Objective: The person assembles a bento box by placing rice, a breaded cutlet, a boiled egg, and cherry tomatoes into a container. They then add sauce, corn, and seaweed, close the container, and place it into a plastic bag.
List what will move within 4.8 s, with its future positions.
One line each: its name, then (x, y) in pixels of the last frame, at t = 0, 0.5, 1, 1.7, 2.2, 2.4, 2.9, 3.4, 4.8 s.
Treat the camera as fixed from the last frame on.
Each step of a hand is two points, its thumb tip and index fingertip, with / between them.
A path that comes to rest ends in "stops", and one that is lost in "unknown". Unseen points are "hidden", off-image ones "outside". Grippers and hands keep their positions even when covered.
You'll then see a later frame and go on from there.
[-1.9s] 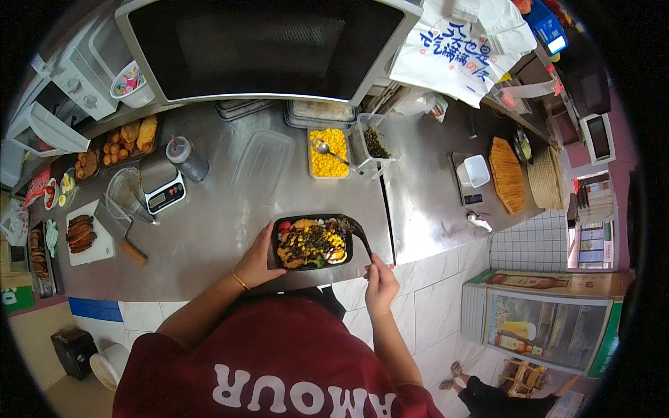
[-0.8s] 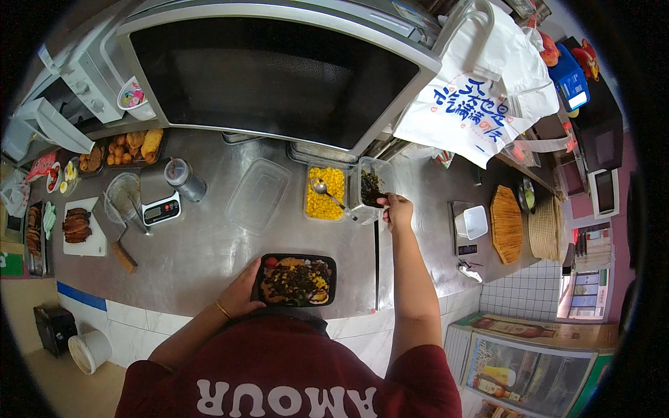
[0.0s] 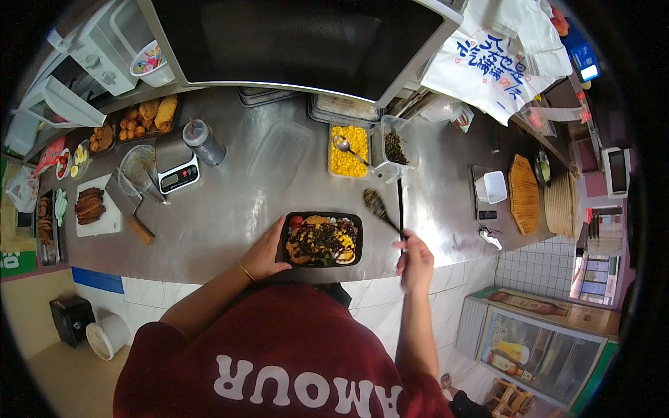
black serving spoon: (385, 216) (336, 253) (361, 240) (404, 160) stops
clear plastic lid: (279, 155) (279, 155) (279, 155) (301, 201) (317, 233) (325, 242) (330, 237) (327, 241) (327, 231)
left hand: (290, 266)/(282, 216) (290, 264)/(281, 212) (289, 260)/(281, 212) (244, 175)/(243, 169) (270, 231)/(268, 224) (300, 262)/(289, 218) unknown
right hand: (412, 236)/(404, 231) (346, 278)/(347, 268) (371, 282)/(368, 264) (405, 181)/(416, 179) (351, 241)/(361, 223) (356, 250)/(365, 235) (353, 240)/(359, 219) (336, 240)/(341, 212) unknown

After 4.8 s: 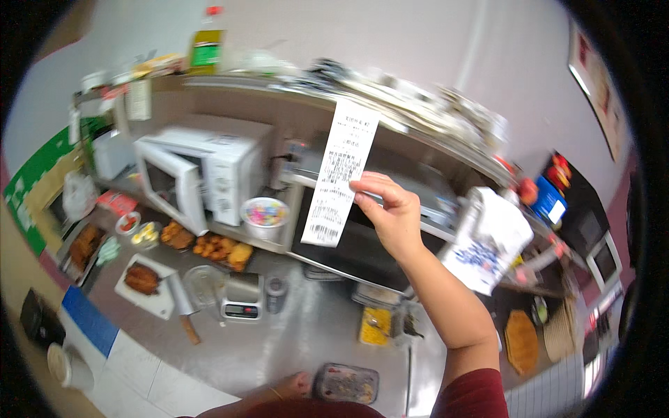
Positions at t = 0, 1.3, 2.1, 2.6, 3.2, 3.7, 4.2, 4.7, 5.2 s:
black bento container with food: (346, 384) (374, 377) (355, 377) (385, 375) (379, 375) stops
clear plastic lid: (346, 382) (367, 375) (352, 376) (383, 374) stops
white printed receipt: (341, 173) (551, 283) (558, 273) (549, 233) (541, 253) (449, 354) stops
translucent plastic bag with green print: hidden hidden hidden hidden hidden (390, 96) (361, 88) (386, 34) (332, 367)
left hand: (308, 386)/(306, 377) (370, 396)/(379, 366) (322, 394)/(308, 356) (354, 397)/(339, 360) (352, 352)/(337, 323) (379, 84)/(367, 73) (345, 68)/(332, 65) outside outside/(334, 374)
right hand: (359, 198)/(354, 185) (544, 296)/(548, 289) (551, 269)/(551, 264) (548, 234)/(549, 236) (537, 266)/(537, 266) (464, 341)/(466, 330) (465, 112)/(458, 105) (404, 86)/(394, 78) (364, 322)/(310, 273)

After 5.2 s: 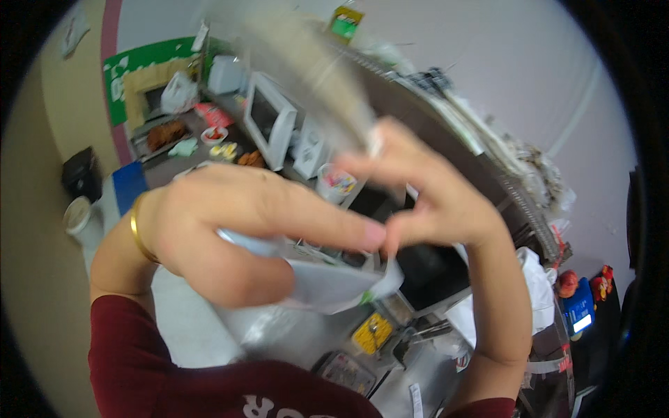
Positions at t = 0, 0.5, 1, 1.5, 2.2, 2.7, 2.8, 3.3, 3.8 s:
translucent plastic bag with green print: (324, 280) (185, 352) (219, 325) (231, 328) (258, 358) (288, 356) (280, 353) (289, 339) (288, 339)
wrapped chopsticks and utensil packet: (314, 73) (211, 302) (310, 309) (340, 304) stops
left hand: (258, 276)/(328, 249) (188, 329)/(197, 326) (222, 314)/(224, 304) (210, 337)/(225, 307) (275, 357)/(282, 346) (266, 361)/(272, 359) (258, 353)/(261, 349) (271, 349)/(278, 343) (262, 335)/(277, 333)
right hand: (374, 255)/(355, 181) (232, 375)/(224, 354) (301, 340)/(301, 333) (252, 349)/(256, 336) (297, 373)/(287, 359) (295, 388)/(289, 380) (291, 385)/(285, 378) (323, 340)/(323, 338) (306, 348)/(309, 329)

